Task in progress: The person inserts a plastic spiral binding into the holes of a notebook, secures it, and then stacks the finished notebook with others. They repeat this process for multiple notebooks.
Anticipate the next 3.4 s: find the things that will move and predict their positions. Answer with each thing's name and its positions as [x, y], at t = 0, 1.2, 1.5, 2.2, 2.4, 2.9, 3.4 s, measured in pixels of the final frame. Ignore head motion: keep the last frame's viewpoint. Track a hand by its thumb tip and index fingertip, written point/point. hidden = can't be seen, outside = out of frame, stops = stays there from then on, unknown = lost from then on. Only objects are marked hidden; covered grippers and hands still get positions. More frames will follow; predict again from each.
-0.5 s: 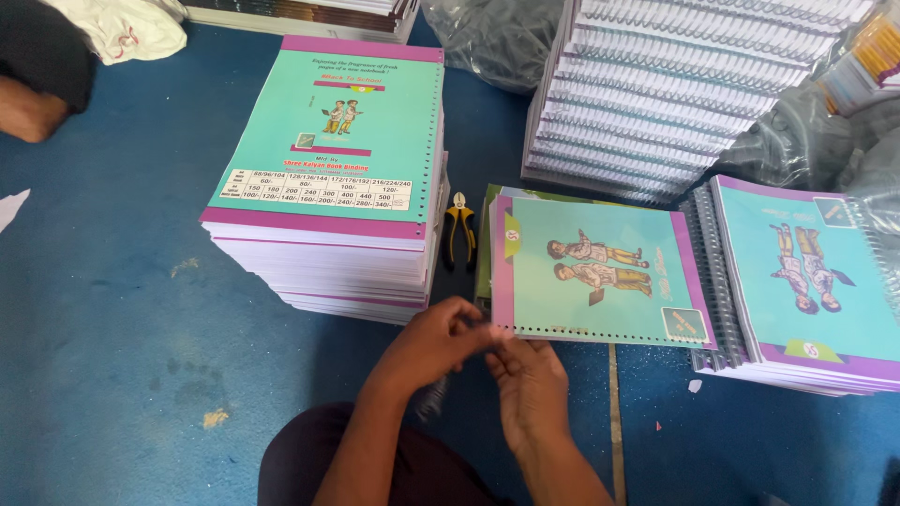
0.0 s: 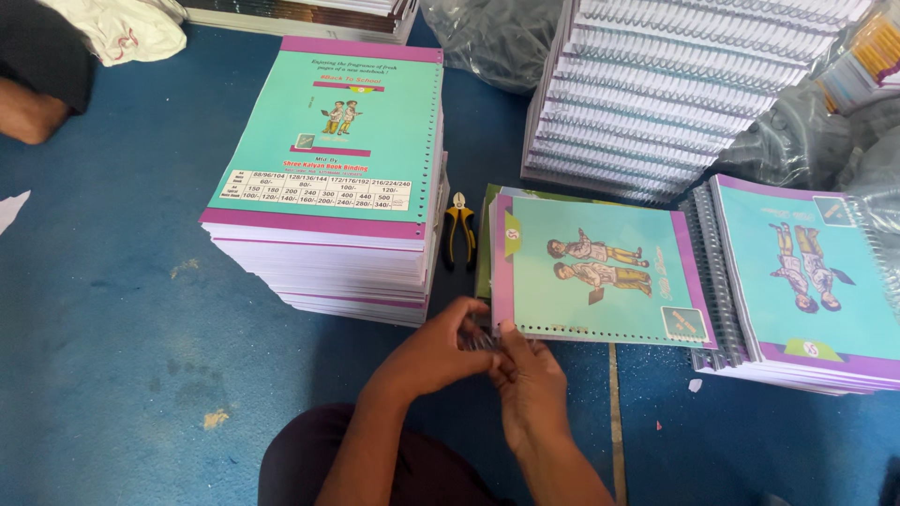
clear plastic spiral coil: [480, 340] [444, 378] [477, 339] [489, 332] [478, 336] [485, 337] [497, 334]
left hand: [492, 356]/[484, 321] [495, 330]/[481, 337] [499, 358]/[484, 326] [497, 345]/[482, 322] [498, 355]/[482, 331] [498, 355]/[483, 330] [500, 342]/[488, 333]
right hand: [510, 324]/[511, 332] [527, 327]/[512, 321] [518, 324]/[509, 335] [527, 323]/[515, 333] [536, 321]/[512, 332] [540, 327]/[514, 331] [542, 316]/[512, 343]

